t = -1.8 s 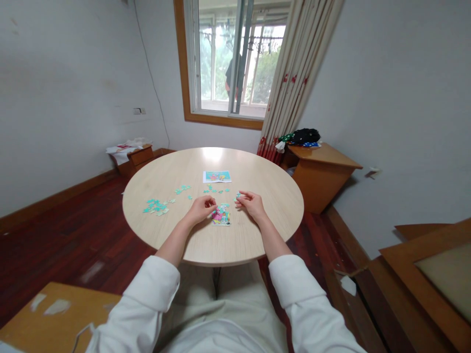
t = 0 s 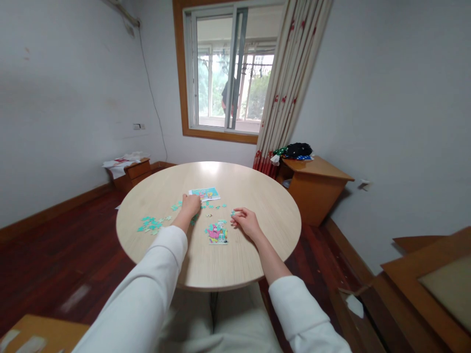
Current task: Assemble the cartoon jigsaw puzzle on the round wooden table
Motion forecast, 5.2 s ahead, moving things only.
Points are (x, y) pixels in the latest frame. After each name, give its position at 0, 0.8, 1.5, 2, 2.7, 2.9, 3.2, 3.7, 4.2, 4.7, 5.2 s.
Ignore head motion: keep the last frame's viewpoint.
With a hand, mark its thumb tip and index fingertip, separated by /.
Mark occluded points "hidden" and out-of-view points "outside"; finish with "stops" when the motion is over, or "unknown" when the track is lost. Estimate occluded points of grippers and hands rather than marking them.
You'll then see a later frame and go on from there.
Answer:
cartoon reference picture card: (205, 194) (204, 196) (206, 195) (217, 194) (218, 197) (218, 198) (217, 201) (207, 198) stops
teal puzzle piece: (233, 214) (233, 214) (233, 213) (239, 194) (232, 198) (231, 201) (231, 204) (227, 208) (224, 215) (223, 221) (222, 223)
left hand: (200, 200)/(198, 204) (197, 204)/(194, 205) (193, 199)/(197, 201) (203, 198)/(208, 197) (205, 197)/(206, 194) (206, 200)/(208, 200) (205, 203)/(207, 202) (197, 203)/(200, 196) stops
right hand: (231, 216)/(234, 212) (231, 217)/(234, 212) (231, 215)/(234, 211) (237, 197)/(240, 193) (227, 202)/(230, 197) (227, 204)/(229, 200) (228, 207)/(231, 203) (226, 210)/(227, 206) (223, 216)/(226, 215) (224, 221)/(222, 219) (223, 224)/(221, 222)

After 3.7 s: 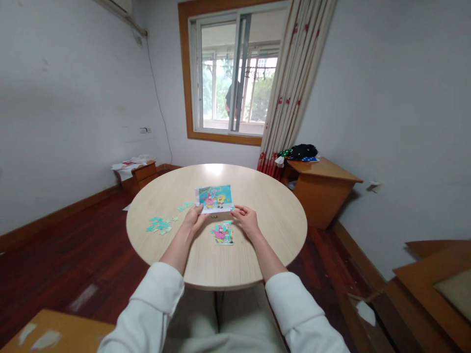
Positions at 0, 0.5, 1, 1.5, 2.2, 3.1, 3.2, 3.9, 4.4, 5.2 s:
teal puzzle piece: (233, 209) (230, 216) (229, 222) (228, 224) stops
left hand: (204, 204)/(206, 198) (203, 205)/(205, 198) (203, 207)/(203, 198) (204, 207)/(203, 198) (206, 209)/(205, 198) (206, 209)/(204, 197) (206, 209)/(204, 197) (206, 210)/(205, 199) (207, 210)/(206, 199) (210, 212)/(211, 204)
right hand: (232, 211)/(233, 207) (230, 217)/(232, 216) (230, 222)/(228, 220) (229, 225)/(227, 223) (228, 225)/(227, 224) (228, 226)/(227, 225) (228, 226)/(227, 226) (230, 224)/(230, 224) (231, 221)/(231, 219) (233, 213)/(234, 220)

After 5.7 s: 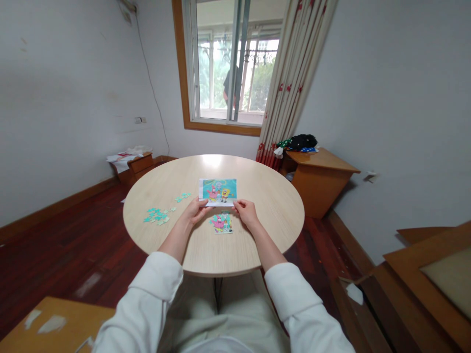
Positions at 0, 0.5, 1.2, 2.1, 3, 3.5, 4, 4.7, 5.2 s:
cartoon reference picture card: (218, 192) (219, 194) (219, 194) (222, 194) (232, 182) (226, 184) stops
left hand: (209, 201)/(210, 194) (207, 200)/(210, 195) (207, 200)/(209, 194) (208, 202)/(212, 196) (203, 199)/(204, 192) (202, 197)/(201, 194) (198, 194)/(196, 195) stops
right hand: (232, 201)/(233, 207) (234, 202)/(234, 202) (234, 201)/(236, 201) (238, 201)/(240, 202) (244, 190)/(246, 191) (240, 191)/(238, 188) (239, 194)/(237, 191) (212, 207)/(214, 208) (213, 208)/(214, 208)

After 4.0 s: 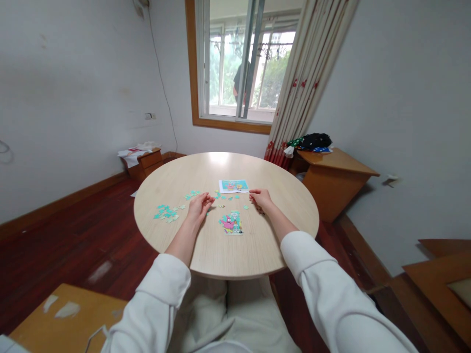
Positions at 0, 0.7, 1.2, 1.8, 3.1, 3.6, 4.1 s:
right hand: (250, 195)/(249, 192) (223, 208)/(224, 209) (223, 208)/(224, 209) (225, 203)/(225, 207) (266, 209)/(258, 205) (265, 209)/(258, 207) (263, 210)/(256, 208)

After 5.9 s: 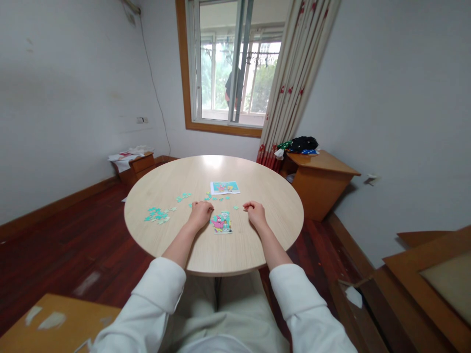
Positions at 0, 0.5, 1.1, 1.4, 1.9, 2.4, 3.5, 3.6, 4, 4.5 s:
yellow multicolored puzzle piece: (213, 209) (212, 209) (212, 208) (210, 200) (197, 196) (201, 198) (223, 214) (223, 214) (246, 200) (245, 203)
left hand: (210, 210)/(214, 212) (211, 208)/(211, 210) (210, 210)/(210, 211) (209, 203)/(211, 202) (197, 194)/(196, 196) (202, 195)/(203, 197) (224, 215)/(221, 214) (224, 214)/(221, 213) (220, 205)/(218, 206) (218, 203)/(218, 205)
right hand: (249, 208)/(243, 207) (250, 208)/(243, 207) (250, 208)/(243, 207) (250, 208)/(243, 207) (251, 208)/(244, 207) (252, 208)/(245, 207) (224, 217)/(223, 218) (224, 217)/(225, 220) (246, 200)/(245, 204) (245, 202)/(247, 199)

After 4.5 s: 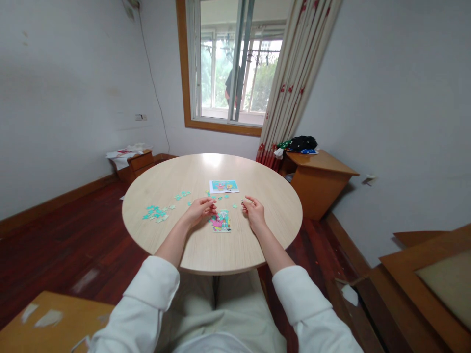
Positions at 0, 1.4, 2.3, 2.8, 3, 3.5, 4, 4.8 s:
yellow multicolored puzzle piece: (243, 201) (230, 216) stops
right hand: (243, 200)/(245, 198) (229, 213)/(228, 213) stops

